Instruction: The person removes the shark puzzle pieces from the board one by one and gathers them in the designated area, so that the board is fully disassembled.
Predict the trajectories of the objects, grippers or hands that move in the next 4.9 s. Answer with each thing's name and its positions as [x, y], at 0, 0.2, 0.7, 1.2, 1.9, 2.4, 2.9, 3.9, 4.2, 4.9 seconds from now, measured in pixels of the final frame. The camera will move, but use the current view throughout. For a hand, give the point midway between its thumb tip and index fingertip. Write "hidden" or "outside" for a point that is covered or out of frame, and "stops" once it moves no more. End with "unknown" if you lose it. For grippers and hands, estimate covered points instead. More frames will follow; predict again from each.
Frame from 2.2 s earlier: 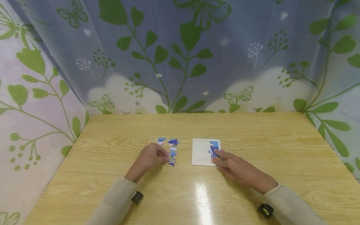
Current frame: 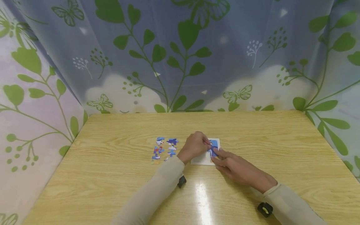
light blue corner puzzle piece: [214, 143] [214, 143] [213, 142] [197, 139] [185, 142] stops
left hand: [209, 145] [210, 144] [208, 142] [193, 139] [181, 142] [182, 141] [200, 144] [207, 149] [207, 149] [204, 145]

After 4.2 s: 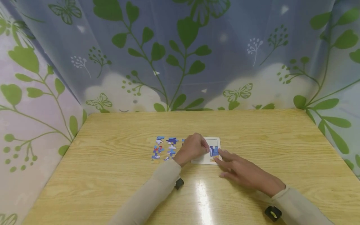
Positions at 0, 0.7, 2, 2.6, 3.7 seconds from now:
blue and purple edge puzzle piece: [214, 150] [211, 146] [184, 152] [184, 153] hidden
left hand: [207, 148] [204, 145] [178, 150] [180, 150] [210, 155]

